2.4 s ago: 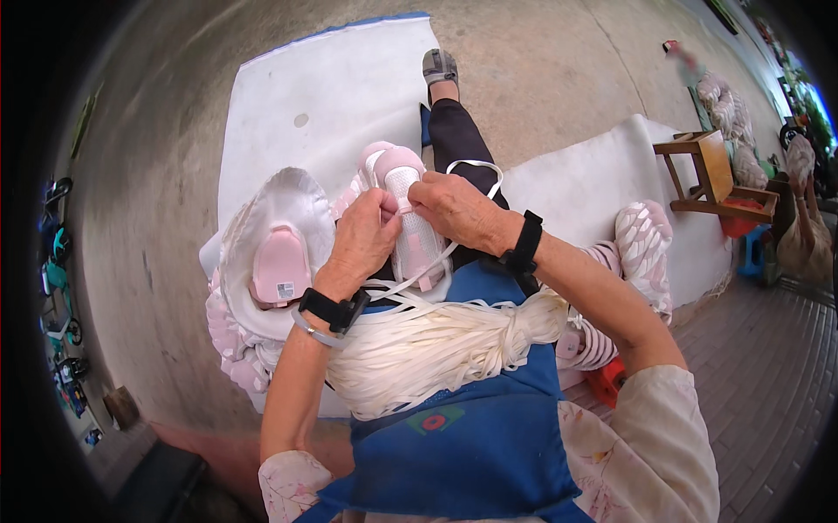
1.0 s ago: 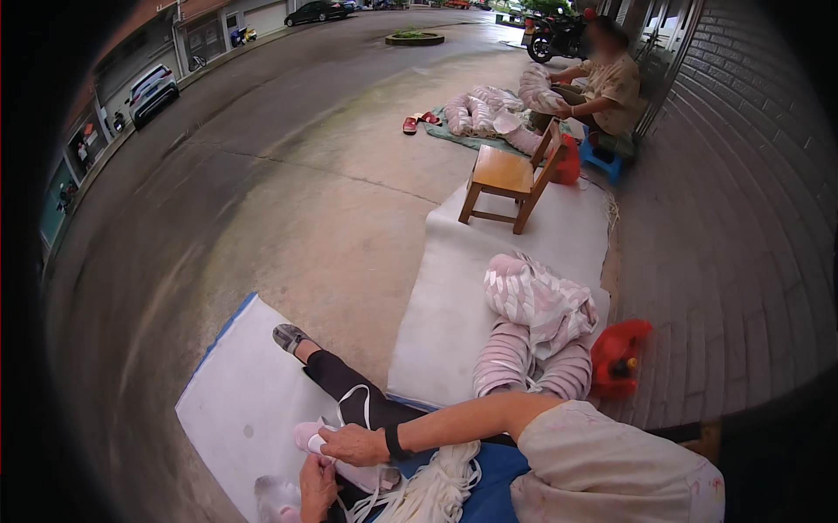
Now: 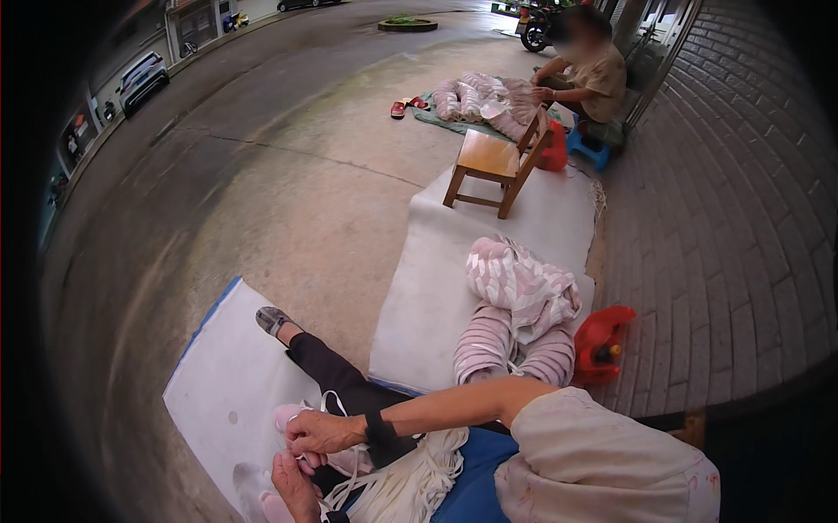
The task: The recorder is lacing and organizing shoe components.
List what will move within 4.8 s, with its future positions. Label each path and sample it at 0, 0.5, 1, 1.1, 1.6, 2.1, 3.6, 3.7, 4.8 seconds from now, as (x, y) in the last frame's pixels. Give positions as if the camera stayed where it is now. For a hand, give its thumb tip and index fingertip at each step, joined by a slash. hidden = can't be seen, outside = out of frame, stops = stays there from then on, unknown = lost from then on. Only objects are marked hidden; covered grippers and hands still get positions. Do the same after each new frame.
white flat shoelace: (301, 452) (311, 449) (276, 492) (268, 484) (303, 470) (297, 476) (311, 446) (312, 443) (319, 434)
left hand: (284, 452)/(298, 456) (296, 447)/(312, 447) (263, 487)/(284, 490) (236, 512)/(260, 513) unknown
right hand: (293, 448)/(301, 455) (291, 441)/(297, 445) (266, 478)/(267, 478) (277, 468)/(277, 465) (321, 437)/(321, 433) (350, 454)/(344, 448) (351, 368)/(334, 366) (344, 388)/(327, 383) (328, 424)/(332, 419)

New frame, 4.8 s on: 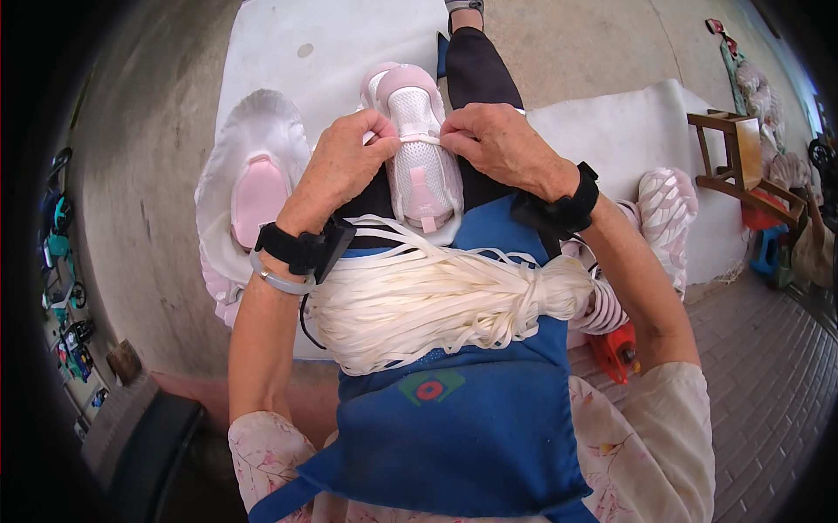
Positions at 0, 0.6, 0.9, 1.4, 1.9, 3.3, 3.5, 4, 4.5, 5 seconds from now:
pink and white shoe upper: (418, 149) (418, 150) (416, 150) (417, 151) (432, 140) (418, 149) stops
white flat shoelace: (418, 139) (418, 139) (416, 139) (414, 139) (435, 130) (418, 138) (419, 135) (408, 140) (417, 136) (417, 137)
left hand: (393, 143)/(384, 148) (395, 143)/(390, 141) (397, 146)/(390, 143) (392, 133)/(380, 139) (401, 138)/(393, 127) (388, 141)/(388, 134) (374, 143)/(376, 132) (374, 152)/(370, 161) (377, 144)/(381, 143) (382, 139)/(385, 148)
right hand: (446, 141)/(453, 139) (447, 144)/(450, 133) (436, 141)/(446, 136) (441, 128)/(448, 123) (480, 136)/(468, 114) (450, 135)/(458, 128) (481, 121)/(491, 117) (438, 167)/(423, 157) (473, 149)/(475, 145) (456, 134)/(453, 134)

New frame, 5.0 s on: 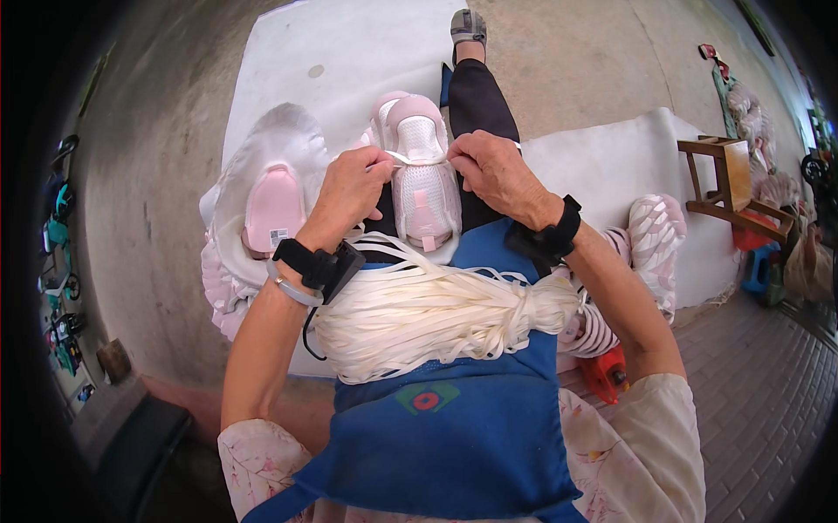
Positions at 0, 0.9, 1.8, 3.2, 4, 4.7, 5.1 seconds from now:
left hand: (388, 163)/(391, 171) (396, 161)/(393, 172) (400, 180)/(389, 165) (431, 161)/(410, 138) (398, 166)/(399, 137) (395, 175)/(392, 157) (393, 181)/(394, 167)
right hand: (456, 161)/(454, 161) (446, 160)/(447, 158) (443, 187)/(455, 170) (453, 176)/(458, 172) (452, 180)/(450, 160) (444, 181)/(436, 170) (425, 177)/(429, 171)

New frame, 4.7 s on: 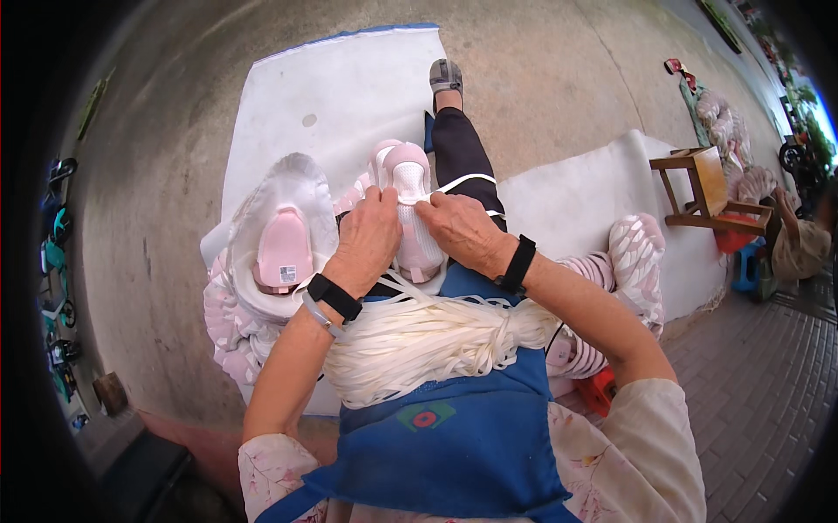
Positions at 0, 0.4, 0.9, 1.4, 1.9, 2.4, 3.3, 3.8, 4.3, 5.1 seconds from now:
pink and white shoe upper: (412, 212) (408, 215) (416, 207) (424, 193) (429, 191) (409, 212) stops
white flat shoelace: (410, 199) (399, 203) (407, 189) (445, 178) (439, 189) (424, 289) (449, 242) (421, 225) (417, 226) (395, 223)
left hand: (390, 217)/(387, 201) (389, 223)/(389, 211) (394, 210)/(390, 208) (420, 202)/(420, 195) (437, 192)/(430, 171) (442, 222)/(448, 236) (526, 410)/(514, 408) (395, 202)/(390, 201) (389, 202)/(395, 208) (393, 223)/(407, 234)
right hand: (433, 221)/(427, 212) (417, 218)/(420, 213) (397, 212)/(399, 204) (416, 204)/(426, 197) (443, 246)/(459, 260) (422, 436)/(439, 426) (466, 263)/(458, 288) (423, 288)/(430, 316) (427, 296)/(431, 325) (420, 347)/(427, 328)

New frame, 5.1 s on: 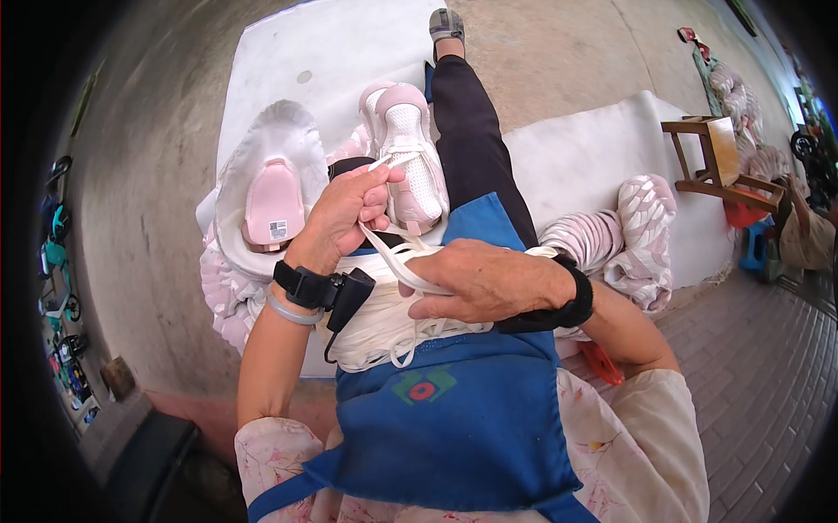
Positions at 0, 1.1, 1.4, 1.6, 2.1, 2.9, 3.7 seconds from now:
white flat shoelace: (388, 165) (289, 142) (343, 148) (325, 187) (305, 162) (407, 205) (424, 184)
left hand: (387, 166)/(402, 177) (165, 149)/(203, 149) (188, 157)/(244, 200) (216, 226)/(277, 260) (141, 211)/(216, 270) (342, 191)/(370, 202) (441, 226)/(441, 236)
right hand: (415, 298)/(424, 278) (455, 281)/(455, 258) (411, 187)/(412, 149) (369, 204)/(360, 158) (375, 157)/(386, 155) (385, 299)/(404, 288) (453, 203)/(445, 200)

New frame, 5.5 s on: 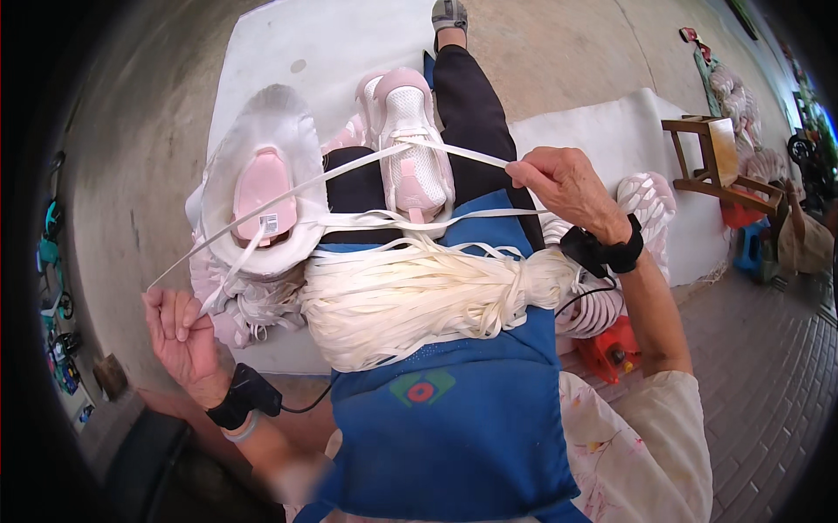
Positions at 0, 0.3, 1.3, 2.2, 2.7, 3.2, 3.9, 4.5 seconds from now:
pink and white shoe upper: (411, 145) (411, 145) (411, 145) (410, 143) (411, 147) (409, 147) (407, 148) (387, 140)
white flat shoelace: (411, 144) (409, 145) (407, 143) (401, 141) (410, 140) (408, 141) (404, 142) (377, 134)
left hand: (153, 294)/(164, 301) (115, 355)/(114, 346) (372, 157)/(365, 166) (366, 161)/(359, 163) (368, 146)/(372, 158) (369, 143)/(372, 154) (372, 146)/(372, 154) (364, 158)/(346, 133)
right hand: (513, 169)/(524, 184) (534, 172)/(544, 182) (455, 145)/(468, 155) (413, 209)/(411, 201) (467, 145)/(466, 144) (450, 144)/(453, 143) (444, 144)/(452, 141) (396, 143)/(399, 140)

